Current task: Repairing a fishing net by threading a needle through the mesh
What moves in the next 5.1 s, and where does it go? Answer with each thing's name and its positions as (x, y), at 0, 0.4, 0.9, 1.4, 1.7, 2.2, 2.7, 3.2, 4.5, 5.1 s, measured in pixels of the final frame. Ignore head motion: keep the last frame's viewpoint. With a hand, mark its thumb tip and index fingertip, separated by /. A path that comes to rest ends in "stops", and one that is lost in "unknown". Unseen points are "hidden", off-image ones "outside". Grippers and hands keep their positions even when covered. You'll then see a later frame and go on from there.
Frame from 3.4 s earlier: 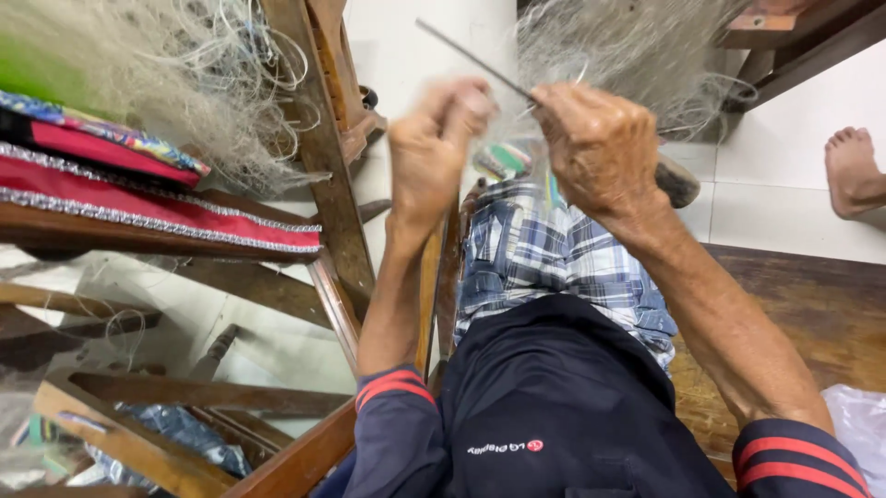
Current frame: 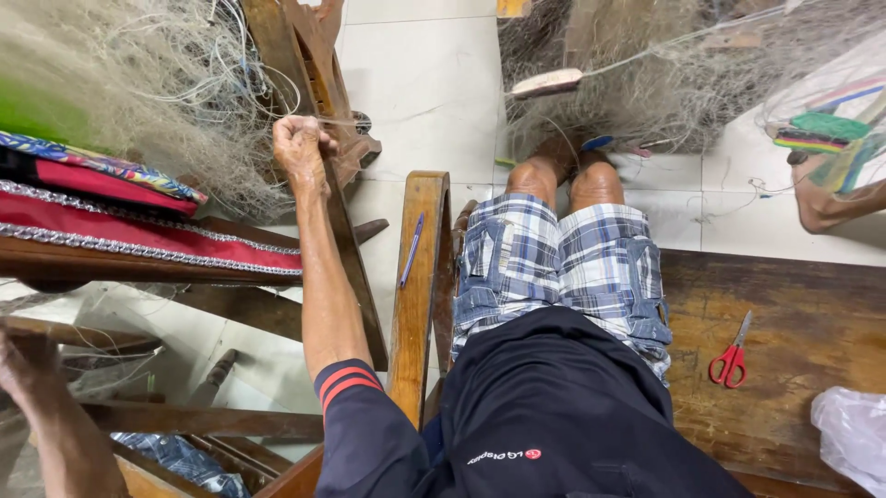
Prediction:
long metal needle with dark handle: hidden hidden hidden (832, 170) (792, 158) (776, 170) (740, 172) (690, 171) (714, 160) (775, 122)
fishing net with colourful floats: (658, 83) (645, 80) (645, 84) (651, 100) (650, 120) (688, 125) (688, 124) (679, 113) (629, 120) (642, 98)
left hand: (313, 113)/(305, 116) (381, 98)/(388, 76) outside/(399, 8) outside (582, 0)/(544, 4) (662, 56)/(623, 48) (670, 68)/(644, 78) (686, 101)/(665, 105) (522, 63)/(511, 47) outside

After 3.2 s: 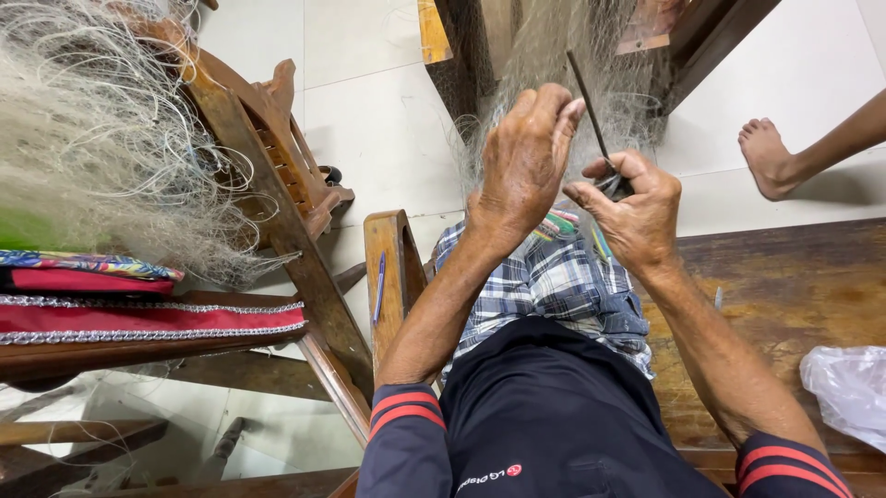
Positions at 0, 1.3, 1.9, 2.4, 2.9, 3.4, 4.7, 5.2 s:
long metal needle with dark handle: (608, 166) (611, 153) (649, 112) (632, 123) (610, 150) (579, 161) (568, 152) (559, 156)
fishing net with colourful floats: (581, 118) (521, 134) (526, 114) (536, 111) (522, 121) (507, 127) (510, 109) (521, 103)
left hand: (578, 107)/(566, 114) (415, 104)/(393, 95) (370, 36)/(354, 15) (422, 189)/(459, 153) (485, 193)/(499, 193) (418, 139)/(418, 141) (500, 180)/(487, 165) (504, 188)/(503, 170)
right hand: (565, 182)/(589, 175) (569, 168)/(588, 173) (599, 120)/(620, 125) (588, 130)/(612, 134) (566, 161)/(598, 150) (542, 183)/(566, 163) (534, 172)/(554, 168) (531, 178)/(550, 169)

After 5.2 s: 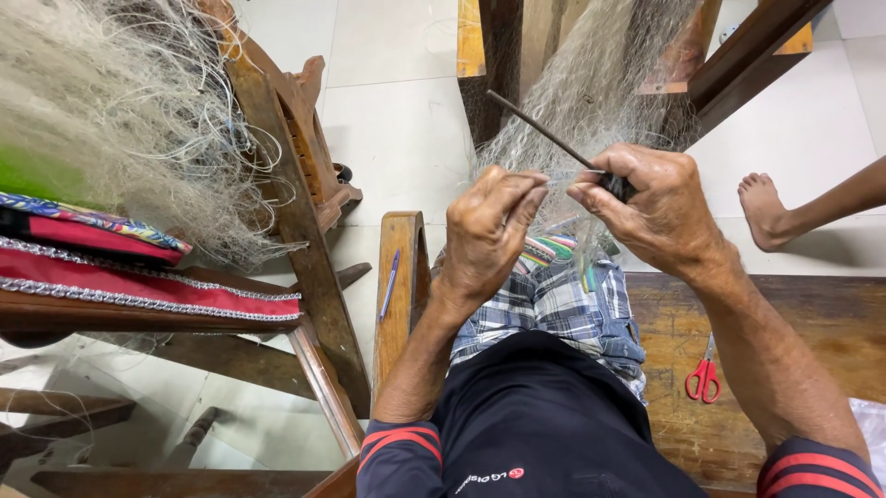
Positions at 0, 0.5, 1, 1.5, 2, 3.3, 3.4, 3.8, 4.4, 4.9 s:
long metal needle with dark handle: (598, 172) (588, 179) (582, 183) (582, 181) (589, 161) (625, 156) (650, 159) (678, 232) (618, 249) (613, 259)
fishing net with colourful floats: (570, 118) (579, 116) (575, 118) (570, 120) (561, 121) (568, 135) (568, 151) (581, 163) (582, 149) (583, 149)
left hand: (544, 195)/(545, 177) (531, 202)/(529, 193) (538, 203)/(530, 206) (529, 221)/(522, 172) (516, 185)/(517, 178) (508, 157)/(518, 174) (496, 147)/(512, 164) (475, 149)/(519, 152) (498, 171)/(531, 144) (498, 176)/(525, 126)
right hand: (568, 190)/(587, 183) (568, 187)/(576, 186) (569, 193)/(573, 192) (566, 192)/(569, 189) (561, 181)/(577, 176) (594, 179)/(604, 178) (615, 177)/(626, 177) (670, 235)/(656, 243) (610, 250)/(610, 258) (606, 260)/(605, 265)

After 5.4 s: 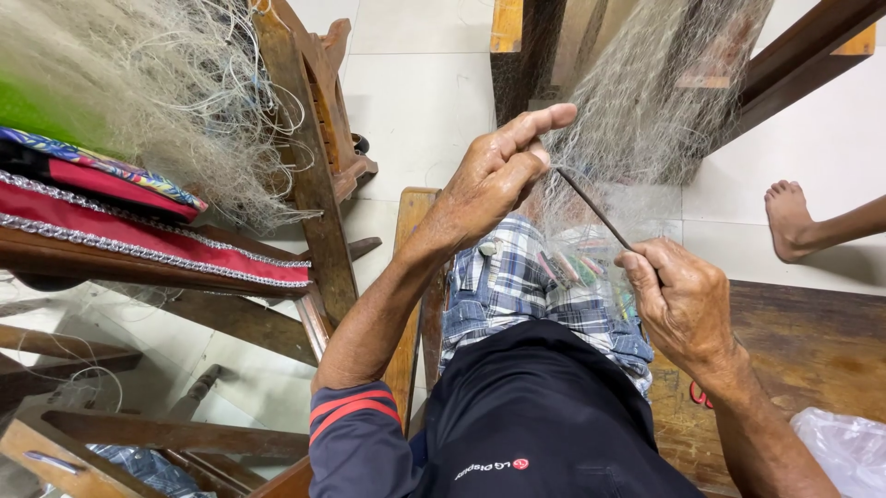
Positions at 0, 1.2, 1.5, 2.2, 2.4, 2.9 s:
long metal needle with dark handle: (635, 255) (612, 257) (611, 257) (604, 246) (604, 238) (617, 217)
fishing net with colourful floats: (630, 136) (631, 129) (630, 129) (623, 129) (623, 127) (614, 124)
left hand: (542, 156)/(577, 112) (550, 171)/(574, 125) (548, 168)/(568, 126) (554, 188)/(579, 158) (556, 197)/(582, 172) (576, 199)/(575, 165)
right hand: (628, 254)/(622, 261) (606, 256)/(595, 260) (606, 257)/(594, 261) (599, 245)/(588, 248) (601, 241)/(603, 231) (606, 210)/(602, 158)

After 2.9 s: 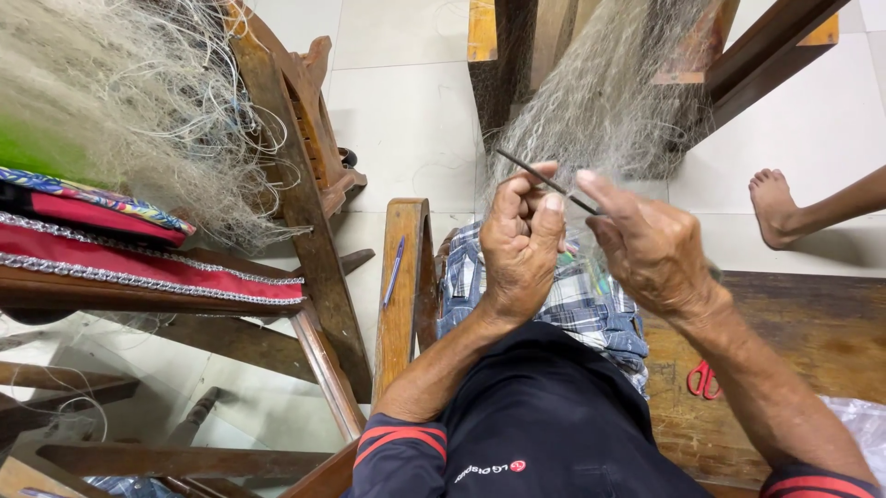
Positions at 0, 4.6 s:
long metal needle with dark handle: (598, 214) (793, 173)
fishing net with colourful floats: (588, 125) (618, 151)
left hand: (556, 199)/(554, 167) (439, 105)/(445, 108)
right hand: (587, 208)/(579, 158) (809, 129)/(782, 122)

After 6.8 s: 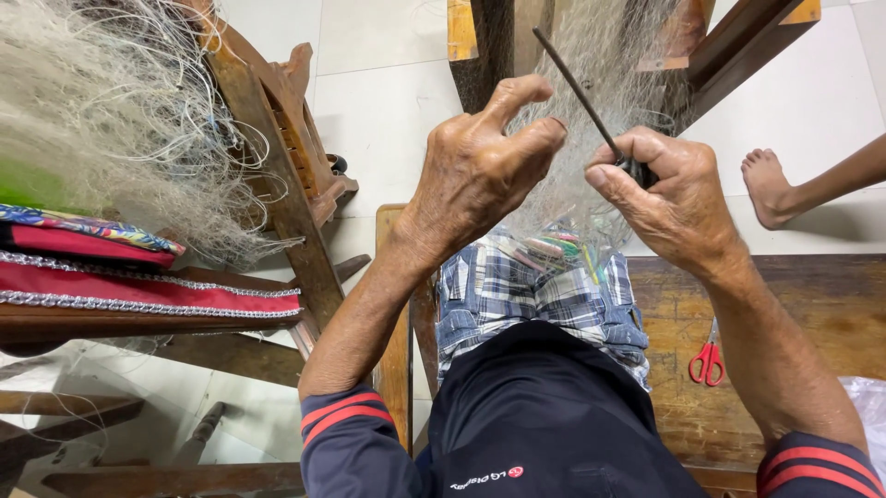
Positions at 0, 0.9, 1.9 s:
long metal needle with dark handle: (622, 160) (608, 214) (581, 211)
left hand: (547, 126)/(546, 140) (520, 121)/(523, 130) (543, 152)/(544, 162)
right hand: (591, 168)/(598, 170) (599, 214)/(598, 224) (576, 210)/(587, 197)

